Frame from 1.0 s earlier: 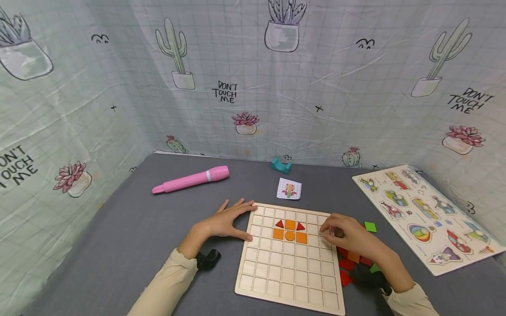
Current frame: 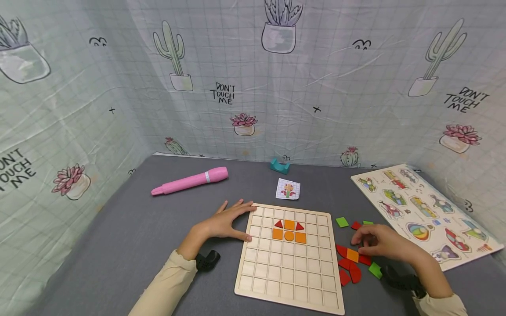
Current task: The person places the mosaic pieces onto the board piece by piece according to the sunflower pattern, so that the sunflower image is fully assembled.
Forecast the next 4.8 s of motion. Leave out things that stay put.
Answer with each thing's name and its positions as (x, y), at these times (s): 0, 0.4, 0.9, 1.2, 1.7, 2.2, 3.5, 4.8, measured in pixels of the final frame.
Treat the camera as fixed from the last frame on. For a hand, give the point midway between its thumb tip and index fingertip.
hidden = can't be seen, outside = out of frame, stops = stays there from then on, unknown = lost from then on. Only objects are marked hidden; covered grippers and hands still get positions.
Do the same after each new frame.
red triangle tile: hidden hidden hidden (360, 241) (361, 242) (358, 238) (316, 244) (302, 250)
right hand: (355, 249) (354, 247) (354, 245) (355, 246) (359, 246) (356, 241) (312, 249) (301, 252)

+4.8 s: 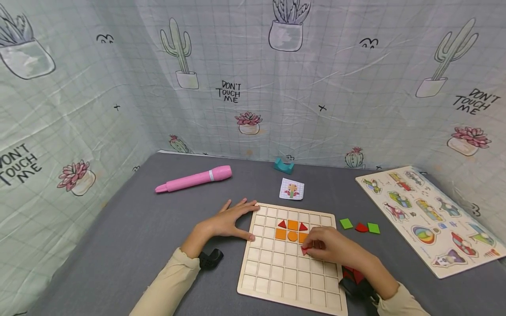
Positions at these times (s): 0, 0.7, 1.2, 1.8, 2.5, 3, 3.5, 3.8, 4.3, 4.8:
orange square tile: hidden hidden hidden (356, 256) (355, 254) (348, 251) (324, 248) (309, 249) (293, 249) (292, 248)
right hand: (304, 253) (304, 252) (332, 252) (355, 260) (353, 258) (345, 255) (319, 252) (306, 253) (290, 254) (289, 253)

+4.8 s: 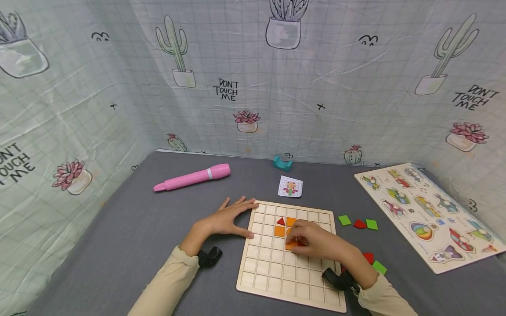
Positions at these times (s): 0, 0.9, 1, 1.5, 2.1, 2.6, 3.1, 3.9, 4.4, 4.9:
red triangle tile: (356, 266) (356, 266) (356, 266) (356, 266) (356, 266) (358, 257) (357, 257) (356, 253) (338, 243) (306, 241)
right hand: (287, 250) (313, 250) (320, 250) (342, 245) (350, 258) (353, 260) (355, 259) (354, 257) (336, 247) (304, 246)

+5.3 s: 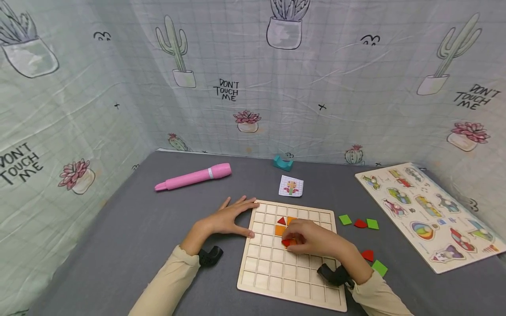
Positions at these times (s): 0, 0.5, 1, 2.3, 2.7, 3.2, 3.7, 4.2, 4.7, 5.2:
green square tile: (345, 219) (345, 219) (345, 219) (345, 219) (347, 221) (348, 222) (347, 222) (346, 222) (332, 227) (316, 236)
right hand: (284, 248) (277, 246) (278, 246) (306, 238) (328, 228) (339, 226) (342, 225) (341, 225) (326, 231) (310, 242)

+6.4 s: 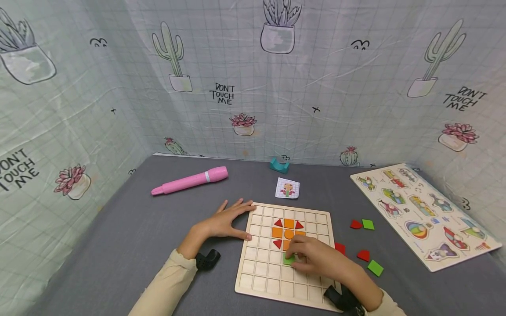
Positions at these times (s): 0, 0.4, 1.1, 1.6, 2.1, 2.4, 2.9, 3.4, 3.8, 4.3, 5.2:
red quarter-circle tile: (340, 248) (340, 248) (340, 248) (340, 247) (346, 237) (344, 242) (343, 241) (327, 243) (310, 258) (302, 262) (301, 262)
right hand: (288, 265) (287, 265) (322, 248) (336, 252) (340, 243) (342, 244) (340, 245) (324, 248) (308, 262) (302, 266) (308, 259)

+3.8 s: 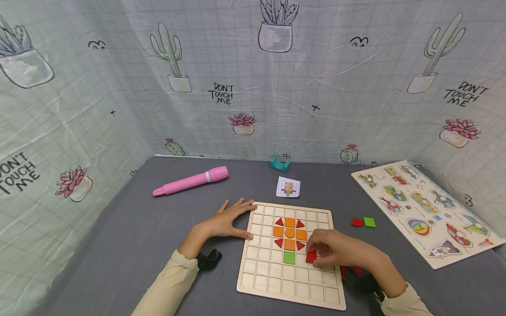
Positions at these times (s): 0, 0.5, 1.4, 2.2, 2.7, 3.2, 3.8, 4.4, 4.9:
red quarter-circle tile: (357, 222) (357, 222) (357, 222) (357, 222) (356, 223) (349, 226) (346, 229) (340, 236) (327, 246)
right hand: (309, 261) (303, 265) (309, 257) (349, 228) (351, 226) (344, 231) (342, 232) (336, 241) (321, 253)

